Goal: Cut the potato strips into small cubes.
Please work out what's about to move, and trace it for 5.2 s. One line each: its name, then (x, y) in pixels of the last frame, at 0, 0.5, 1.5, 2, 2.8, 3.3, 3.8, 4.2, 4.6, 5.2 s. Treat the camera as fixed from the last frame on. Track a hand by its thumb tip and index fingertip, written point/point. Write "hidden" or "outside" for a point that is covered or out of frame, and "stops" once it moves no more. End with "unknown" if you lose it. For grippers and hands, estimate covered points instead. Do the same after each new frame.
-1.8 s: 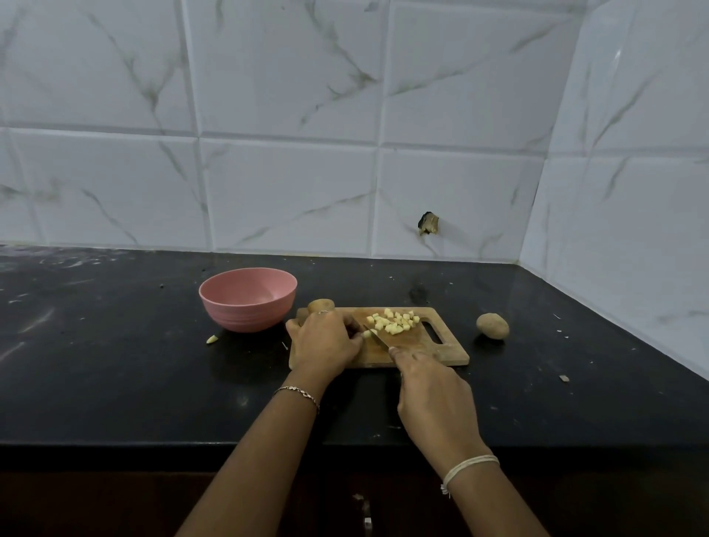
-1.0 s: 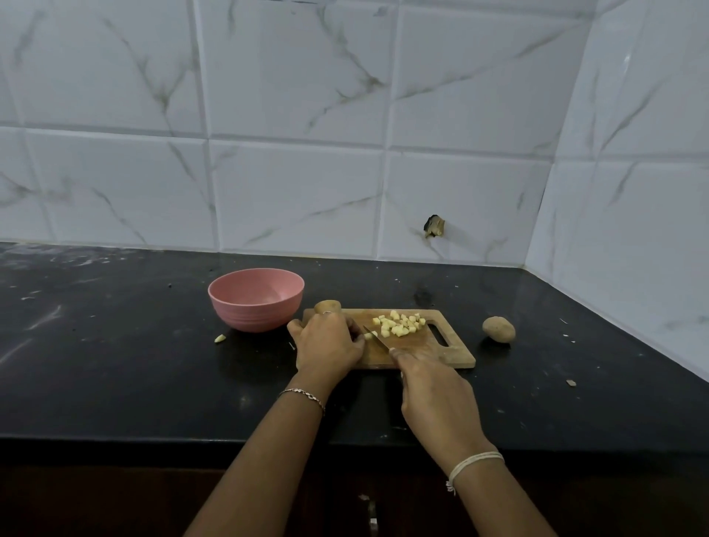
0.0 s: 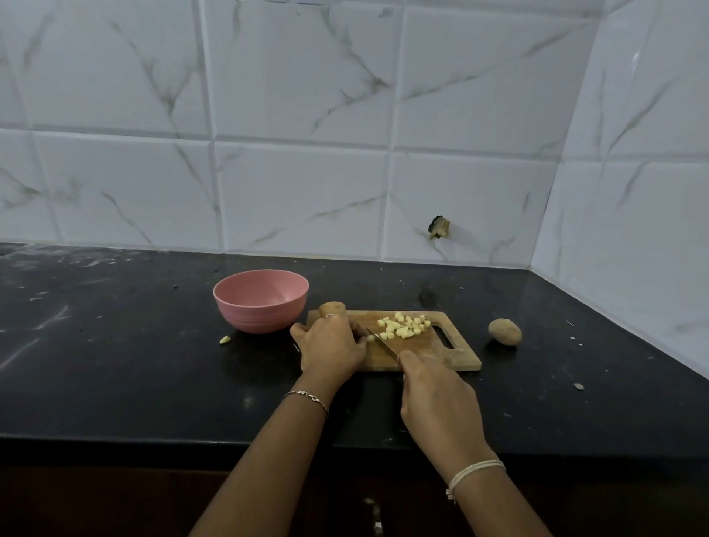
red-handled knife: (394, 354) (401, 356) (397, 357) (386, 352) (412, 343) (420, 326) (415, 338) (406, 349) (405, 354) (401, 347)
potato strip: hidden hidden hidden hidden (343, 337) (354, 336) (366, 334) (371, 336) stops
left hand: (364, 329)/(360, 329) (371, 328)/(367, 327) (368, 331)/(364, 330) (366, 328)/(357, 333) (317, 327)/(323, 306) (339, 325)/(324, 321) (369, 326)/(361, 323) (366, 328)/(360, 331) (370, 329)/(362, 331) (373, 329)/(360, 331)
right hand: (399, 373)/(392, 356) (405, 371)/(397, 349) (403, 366)/(393, 348) (397, 374)/(386, 361) (429, 352)/(409, 338) (432, 338)/(421, 320) (424, 347)/(415, 324) (416, 359)/(404, 332) (414, 361)/(403, 336) (410, 361)/(399, 331)

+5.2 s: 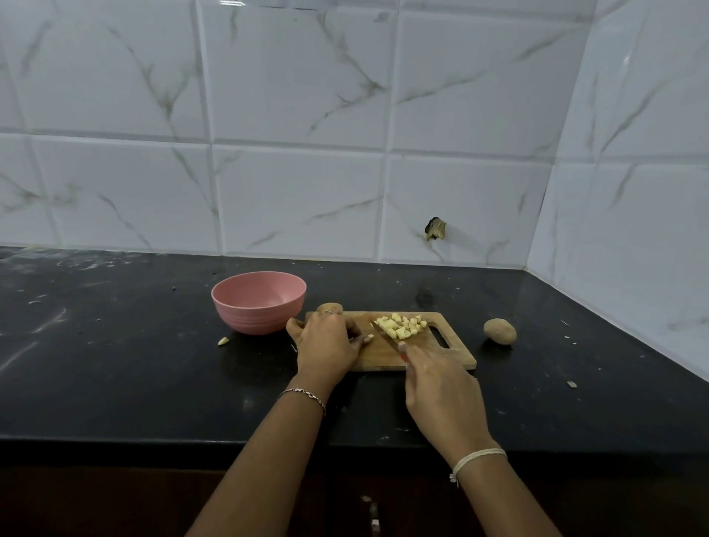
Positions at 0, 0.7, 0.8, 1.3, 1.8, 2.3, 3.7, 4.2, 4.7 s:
potato strip: hidden hidden hidden hidden hidden hidden (328, 340) (343, 339) (365, 332)
left hand: (370, 329)/(357, 331) (365, 331)/(358, 331) (365, 330)/(357, 332) (326, 317)/(342, 315) (326, 322)/(334, 310) (374, 325)/(392, 305) (316, 328)/(334, 314) (353, 335)/(335, 330) (360, 327)/(352, 329)
right hand: (406, 361)/(395, 332) (395, 364)/(384, 334) (395, 365)/(386, 334) (392, 360)/(382, 335) (410, 341)/(400, 326) (422, 343)/(418, 329) (415, 336)/(418, 335) (397, 349)/(396, 342) (406, 345)/(400, 325)

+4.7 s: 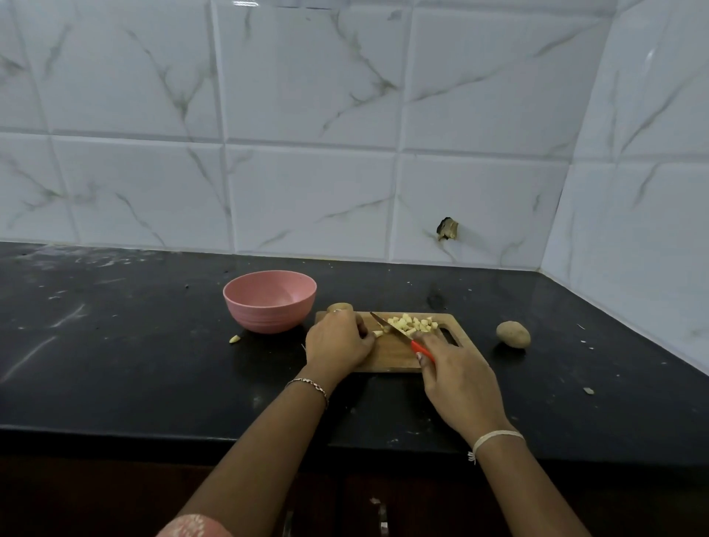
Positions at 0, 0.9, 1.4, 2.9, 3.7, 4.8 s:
red-handled knife: (410, 341) (401, 346) (405, 353) (397, 353) (395, 360) (413, 333)
left hand: (371, 328)/(363, 329) (371, 332)/(363, 332) (371, 332)/(359, 334) (370, 329)/(363, 331) (343, 312)/(346, 312) (380, 313)/(404, 309)
right hand: (417, 347)/(410, 326) (409, 349)/(396, 328) (409, 357)/(407, 354) (402, 364)/(394, 352) (400, 365)/(396, 358) (419, 343)/(410, 322)

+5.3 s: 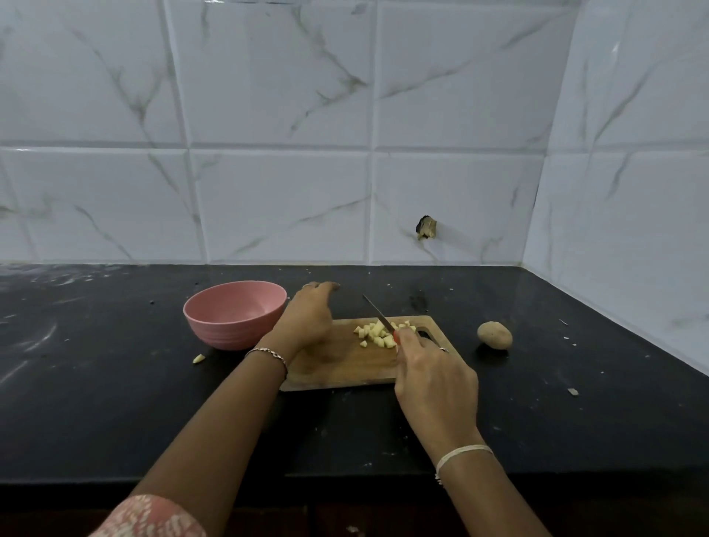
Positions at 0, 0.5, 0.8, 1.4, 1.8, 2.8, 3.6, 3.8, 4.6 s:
red-handled knife: (392, 330) (392, 331) (395, 327) (380, 336) (376, 353) (358, 351) (354, 350) (361, 360) (359, 357)
cut potato chunk: hidden (320, 319) (341, 326) (343, 341) stops
left hand: (319, 310)/(337, 282) (321, 320)/(327, 308) (358, 339)/(349, 315) (359, 352)/(344, 324) (347, 354)/(335, 324) (349, 353)/(335, 332) stops
right hand: (405, 357)/(397, 339) (397, 338)/(399, 321) (399, 341)/(402, 314) (388, 350)/(380, 322) (378, 362)/(372, 335) (360, 363)/(354, 346) (361, 358)/(353, 353) (362, 378)/(353, 357) (362, 368)/(359, 355)

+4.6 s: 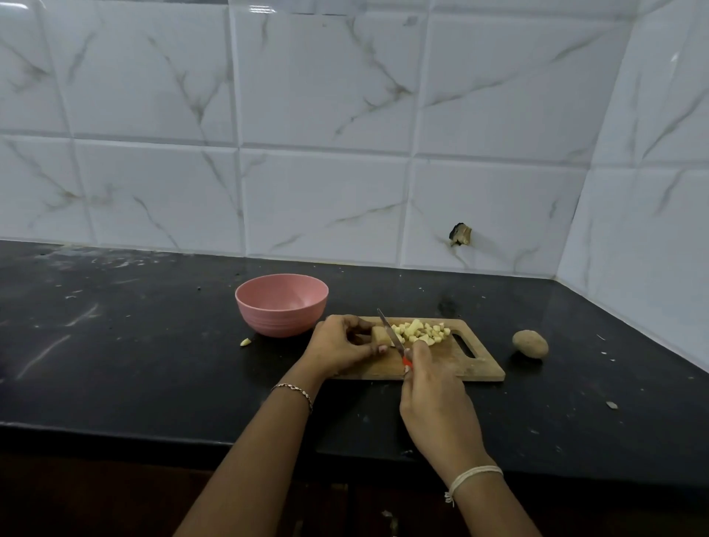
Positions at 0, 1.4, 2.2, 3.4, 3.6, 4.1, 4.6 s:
red-handled knife: (401, 351) (393, 345) (393, 350) (385, 341) (383, 337) (383, 334) (388, 345)
right hand: (403, 362)/(401, 350) (396, 351)/(391, 352) (399, 383)/(392, 347) (393, 369)/(384, 336) (384, 362)/(376, 335) (390, 360)/(379, 338) (395, 364)/(384, 345)

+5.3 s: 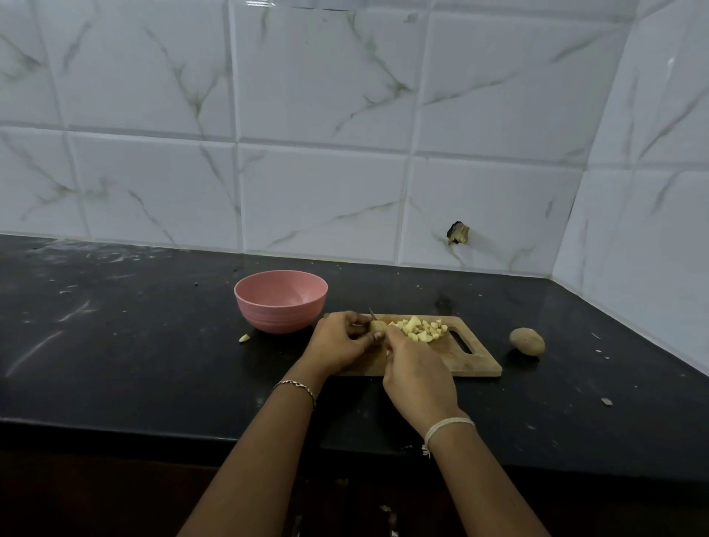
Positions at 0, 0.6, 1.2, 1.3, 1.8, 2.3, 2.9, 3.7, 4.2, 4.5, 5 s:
red-handled knife: (383, 337) (384, 348) (433, 327) (434, 326) (436, 322) (437, 323) (437, 323) (435, 325) (424, 339) (417, 356) (409, 355)
cut potato chunk: (378, 329) (370, 324) hidden hidden hidden hidden (366, 316) (366, 316) hidden hidden hidden
oval potato slice: (407, 343) (407, 343) (407, 343) (407, 343) (407, 343) (408, 341) (375, 339) (374, 340) (388, 339) stops
left hand: (377, 335)/(368, 319) (371, 329)/(363, 315) (361, 309)/(356, 299) (359, 311)/(351, 309) (394, 344)/(392, 326) (416, 347)/(397, 325) (367, 327)/(377, 314) (359, 334)/(350, 323) (387, 334)/(383, 328) (388, 336)/(380, 332) (391, 337)/(379, 334)
right hand: (389, 349)/(375, 330) (395, 361)/(384, 332) (436, 334)/(436, 319) (437, 335)/(439, 315) (436, 334)/(442, 313) (438, 333)/(441, 312) (440, 333)/(440, 314) (437, 335)/(441, 316) (426, 345)/(425, 331) (419, 363)/(414, 334) (410, 373)/(404, 349)

